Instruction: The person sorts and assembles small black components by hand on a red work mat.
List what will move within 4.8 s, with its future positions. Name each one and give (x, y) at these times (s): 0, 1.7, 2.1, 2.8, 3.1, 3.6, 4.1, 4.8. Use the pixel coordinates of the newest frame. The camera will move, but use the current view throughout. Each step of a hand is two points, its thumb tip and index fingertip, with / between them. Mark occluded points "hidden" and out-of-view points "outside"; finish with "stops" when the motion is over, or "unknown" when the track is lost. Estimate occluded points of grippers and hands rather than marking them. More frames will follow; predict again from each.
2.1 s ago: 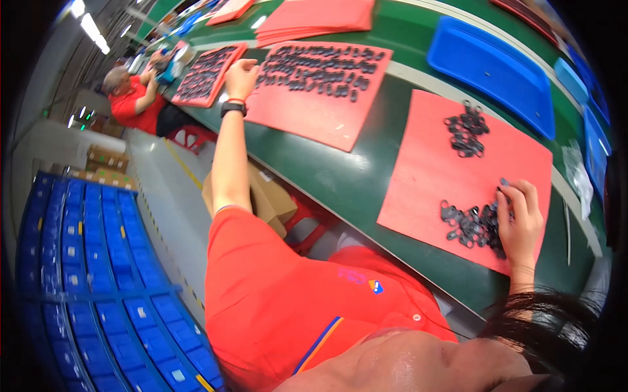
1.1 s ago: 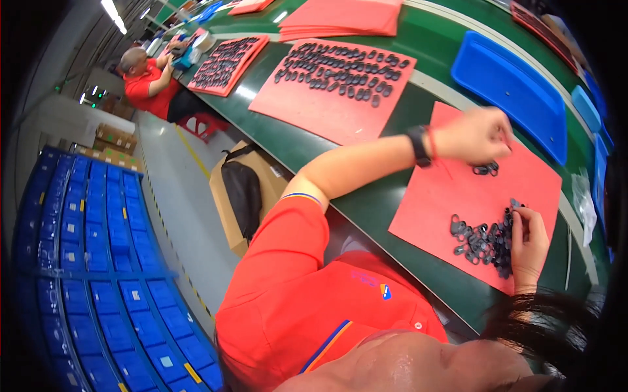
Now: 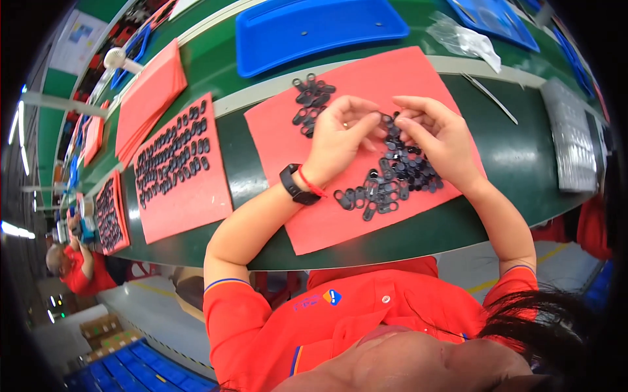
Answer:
black oval plastic piece: (378, 117) (391, 123) (394, 124) (399, 128) (400, 132) (398, 134) (397, 127) (392, 122)
left hand: (377, 115)/(376, 108) (378, 121)/(380, 118) (377, 124)/(379, 120) (382, 132)/(386, 126) (383, 134)/(386, 130) (383, 136)/(385, 134) (381, 129)/(385, 126) (375, 119)/(379, 116)
right hand: (405, 120)/(397, 107) (393, 119)/(401, 120) (395, 117)/(403, 112) (395, 131)/(397, 134) (394, 134)/(397, 136) (393, 138)/(397, 140) (393, 129)/(396, 133) (395, 122)/(390, 131)

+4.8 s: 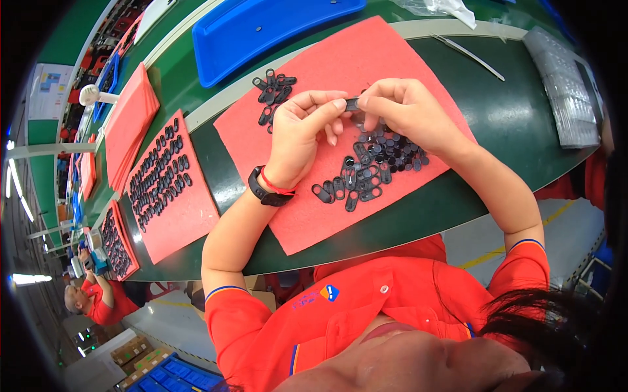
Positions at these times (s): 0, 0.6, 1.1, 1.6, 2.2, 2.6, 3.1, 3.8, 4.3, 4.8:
black oval plastic piece: (351, 104) (350, 104) (346, 103) (348, 117) (185, 163) (194, 178) stops
black oval plastic piece: hidden hidden hidden hidden hidden hidden (274, 119) (340, 108) (334, 112) (335, 114)
left hand: (339, 103)/(345, 98) (340, 105)/(344, 96) (339, 107)/(340, 94) (331, 136)/(337, 128) (182, 157)/(180, 151) (190, 167)/(187, 162) (274, 126)/(265, 116) (333, 108)/(336, 97) (335, 116)/(342, 104) (338, 111)/(337, 98)
right hand: (361, 101)/(360, 111) (362, 106)/(362, 103) (362, 105)/(361, 100) (366, 111)/(362, 100) (361, 117)/(357, 108) (362, 113)/(358, 105) (363, 97)/(363, 93) (363, 93)/(367, 90) (356, 107)/(358, 105) (354, 105)/(350, 100)

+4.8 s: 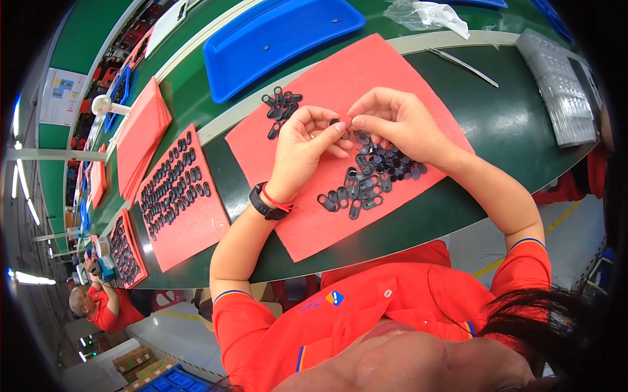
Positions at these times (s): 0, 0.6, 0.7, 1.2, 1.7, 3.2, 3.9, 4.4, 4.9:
black oval plastic piece: (339, 128) (345, 123) (346, 123) (348, 127) (350, 130) (353, 139) (352, 139) stops
left hand: (342, 125)/(342, 114) (335, 121)/(338, 116) (338, 123)/(341, 119) (341, 126)/(345, 122) (345, 131)/(345, 127) (348, 138)/(349, 136) (347, 137)/(348, 135) (347, 139)/(348, 136) (344, 136)/(345, 132)
right hand: (357, 120)/(353, 115) (359, 122)/(364, 118) (360, 122)/(365, 119) (360, 123)/(367, 120) (361, 124)/(369, 123) (359, 136)/(361, 134) (360, 137)/(363, 135) (357, 139)/(363, 134) (355, 137)/(360, 133)

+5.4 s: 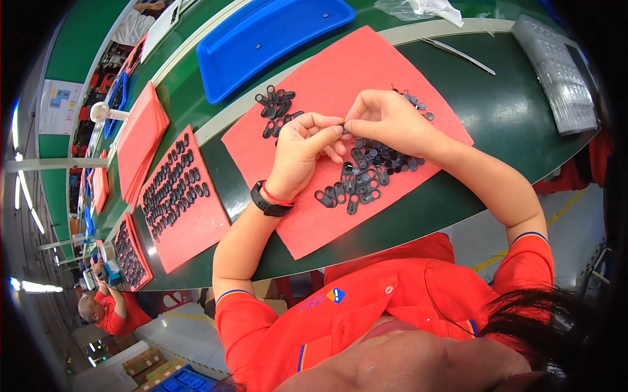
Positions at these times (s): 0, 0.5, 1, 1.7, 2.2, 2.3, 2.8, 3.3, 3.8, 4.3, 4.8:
black oval plastic piece: (343, 128) (341, 127) hidden hidden (158, 248) stops
left hand: (336, 126)/(341, 122) (336, 123)/(339, 121) (155, 209)/(154, 206) (154, 223)/(149, 223) (303, 117)/(294, 109) (317, 115)/(308, 108) (321, 116)/(316, 118) (317, 113)/(315, 111) (314, 104)/(315, 98) (317, 114)/(321, 105) (314, 114)/(314, 107)
right hand: (350, 125)/(352, 124) (354, 121)/(357, 120) (356, 125)/(357, 122) (359, 128)/(360, 124) (361, 142)/(360, 136) (362, 141)/(361, 136) (372, 136)/(367, 130) (379, 119)/(379, 115) (372, 110)/(365, 105) (366, 112)/(357, 104) (363, 104)/(360, 98)

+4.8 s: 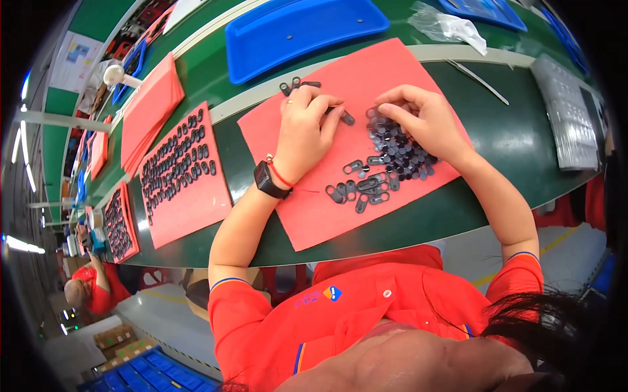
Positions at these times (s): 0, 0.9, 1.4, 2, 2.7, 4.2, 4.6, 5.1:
black oval plastic piece: (346, 118) (351, 107) (348, 117) (361, 125) (366, 126) (367, 130) stops
left hand: (338, 110)/(339, 103) (350, 113)/(353, 111) (352, 123)/(357, 108) (357, 124)/(361, 114) (358, 125)/(363, 120) (358, 128)/(364, 124) stops
right hand: (386, 108)/(384, 102) (374, 128)/(379, 121) (383, 107)/(385, 106) (381, 110)/(379, 107) (376, 121)/(382, 116) (379, 126)/(384, 122) stops

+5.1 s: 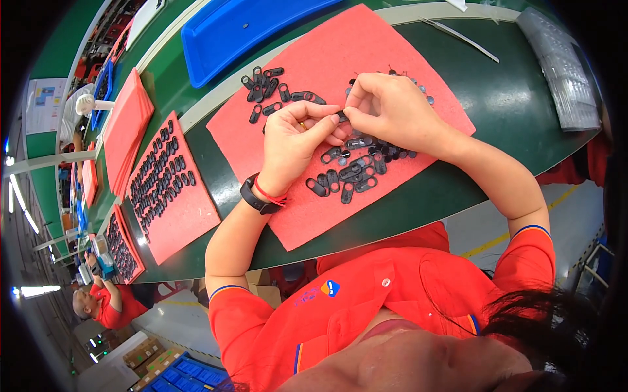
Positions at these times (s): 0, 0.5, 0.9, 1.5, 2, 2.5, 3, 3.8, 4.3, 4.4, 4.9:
right hand: (353, 109)/(359, 106) (350, 113)/(349, 111) (351, 121)/(355, 117) (352, 123)/(357, 120) (353, 122)/(359, 120) (353, 118)/(357, 116) (353, 118)/(357, 116) (354, 122)/(358, 120) (351, 114)/(355, 116) (350, 114)/(355, 115) (344, 114)/(351, 115)

